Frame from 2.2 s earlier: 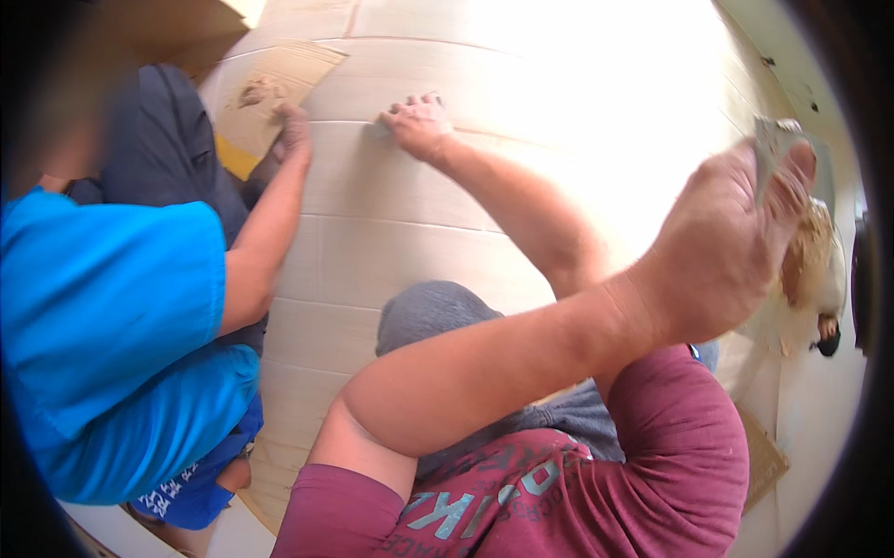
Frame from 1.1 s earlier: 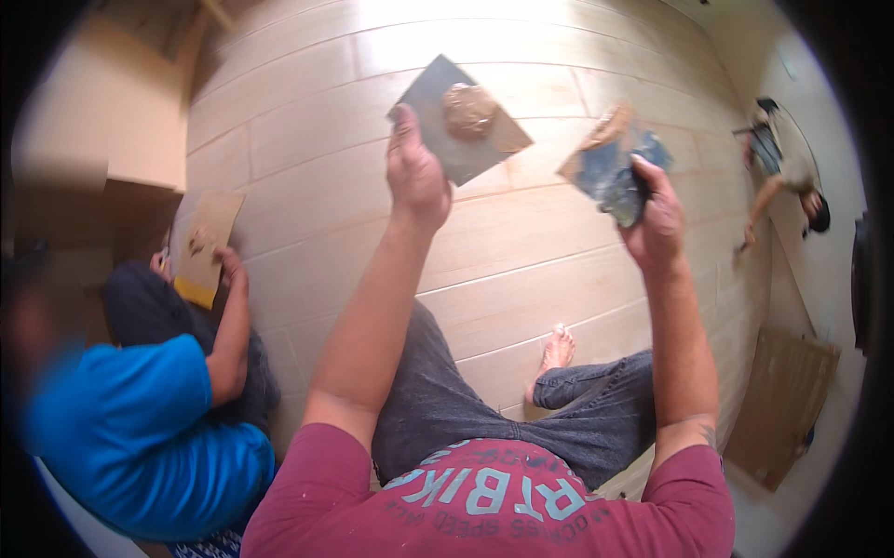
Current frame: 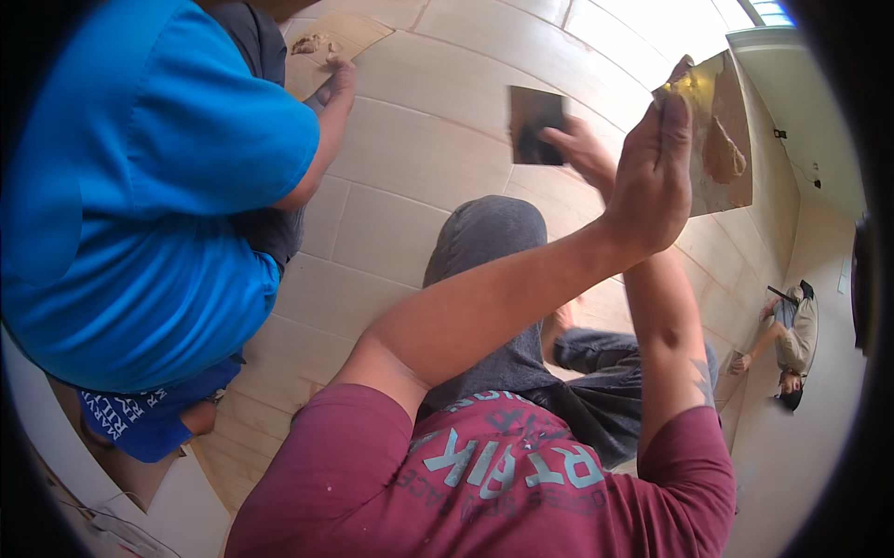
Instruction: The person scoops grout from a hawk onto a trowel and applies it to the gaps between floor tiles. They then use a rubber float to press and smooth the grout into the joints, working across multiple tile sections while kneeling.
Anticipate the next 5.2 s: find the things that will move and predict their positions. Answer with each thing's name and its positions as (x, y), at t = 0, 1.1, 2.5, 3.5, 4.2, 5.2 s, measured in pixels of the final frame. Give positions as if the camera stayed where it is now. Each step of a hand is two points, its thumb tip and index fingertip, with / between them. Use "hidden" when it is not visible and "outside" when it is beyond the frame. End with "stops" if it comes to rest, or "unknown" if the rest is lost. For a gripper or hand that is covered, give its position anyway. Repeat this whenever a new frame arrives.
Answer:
metal plate with grout blob: (710, 137) (380, 345) (412, 450) (405, 454) (381, 448) (380, 442)
small dark metal scraper: (536, 126) (363, 136) (361, 188) (356, 163) (480, 194) (428, 197)
left hand: (680, 106)/(693, 112) (328, 386)/(329, 352) (410, 488)/(386, 505) (380, 516)/(374, 515) (357, 504)/(352, 488) (355, 499)/(346, 490)
right hand: (543, 135)/(539, 122) (372, 133)/(372, 126) (382, 196)/(379, 183) (372, 162)/(367, 159) (500, 201)/(486, 194) (446, 197)/(438, 195)

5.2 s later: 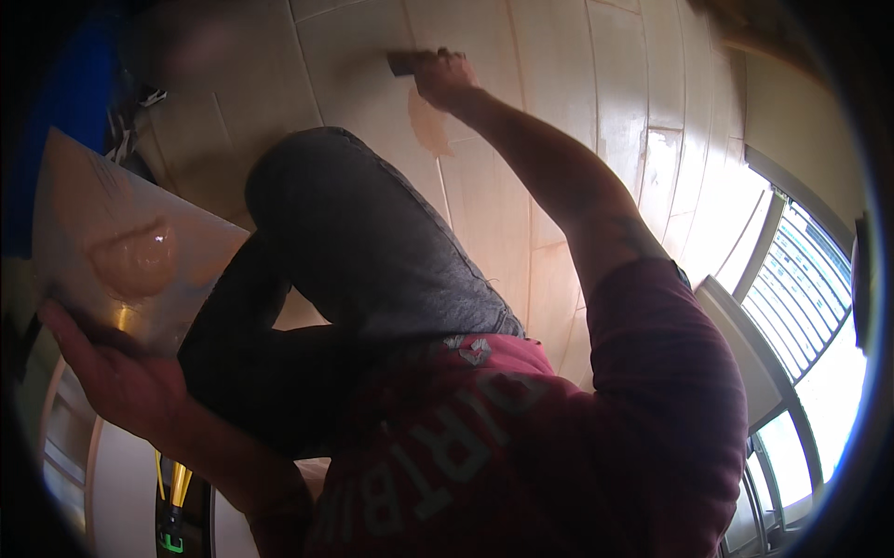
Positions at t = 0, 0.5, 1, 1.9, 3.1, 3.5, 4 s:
metal plate with grout blob: (126, 251) (123, 214) (148, 169) (154, 166) (149, 196) (160, 216) (149, 134)
small dark metal scraper: (412, 63) (476, 167) (500, 160) (525, 134) (485, 116) (515, 94) (537, 149)
left hand: (55, 323)/(59, 293) (33, 285)/(52, 232) (33, 235)/(53, 170) (53, 217)/(51, 166) (74, 226)/(50, 176) (62, 220)/(57, 165) (47, 195)/(56, 143)
right hand: (426, 79)/(420, 71) (480, 180)/(462, 159) (509, 172)/(494, 148) (510, 151)/(517, 139) (501, 127)/(501, 111) (527, 101)/(511, 90) (541, 170)/(537, 150)

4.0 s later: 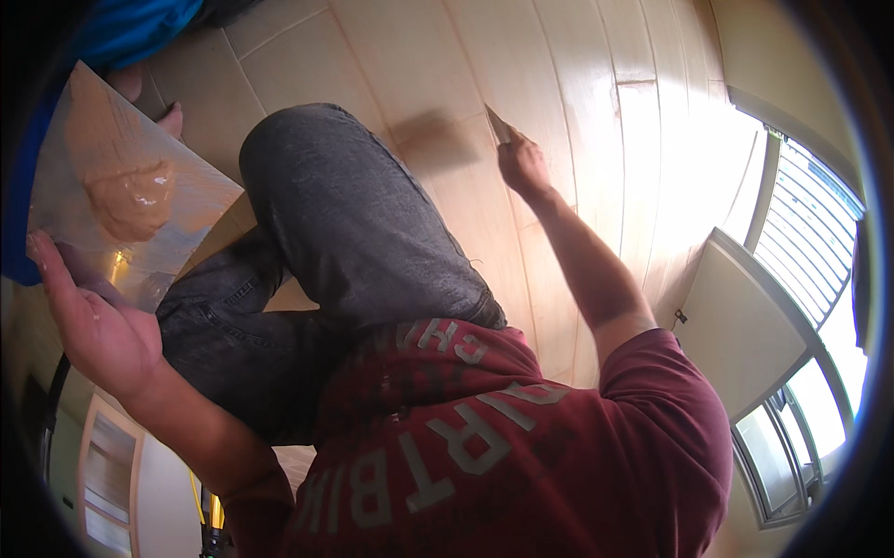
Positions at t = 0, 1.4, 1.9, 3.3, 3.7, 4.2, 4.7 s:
metal plate with grout blob: (123, 195) (128, 206) (129, 239) (173, 194) (448, 48) (346, 72) (281, 79)
small dark metal scraper: (500, 127) (418, 143) (447, 147) (430, 136) (559, 91) (431, 128) (351, 19)
left hand: (52, 259)/(51, 217) (68, 268)/(54, 232) (50, 275)/(66, 236) (89, 215)/(130, 153) (358, 7)/outside (273, 61)/(309, 40) (212, 96)/(247, 52)
right hand: (508, 147)/(501, 128) (429, 154)/(424, 150) (463, 155)/(449, 133) (433, 152)/(431, 142) (540, 87)/(524, 41) (445, 140)/(444, 126) (363, 27)/(344, 14)

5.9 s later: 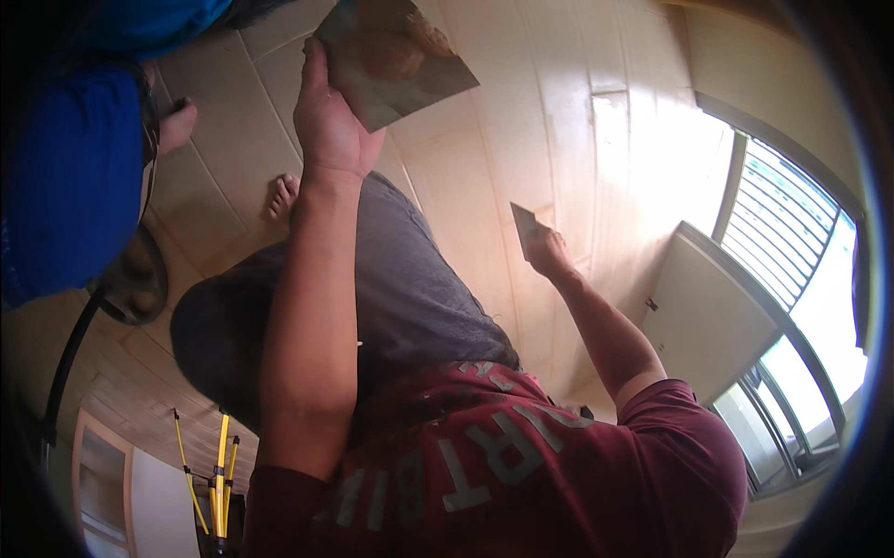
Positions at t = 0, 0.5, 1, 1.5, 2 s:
metal plate with grout blob: (391, 56) (209, 463) outside outside hidden
small dark metal scraper: (527, 230) (654, 325) (676, 310) (784, 325) hidden
left hand: (302, 47)/(350, 21) (110, 504)/(118, 397) outside outside unknown
right hand: (528, 234)/(527, 233) (659, 331)/(656, 325) (679, 311)/(677, 303) (802, 329)/(791, 297) unknown

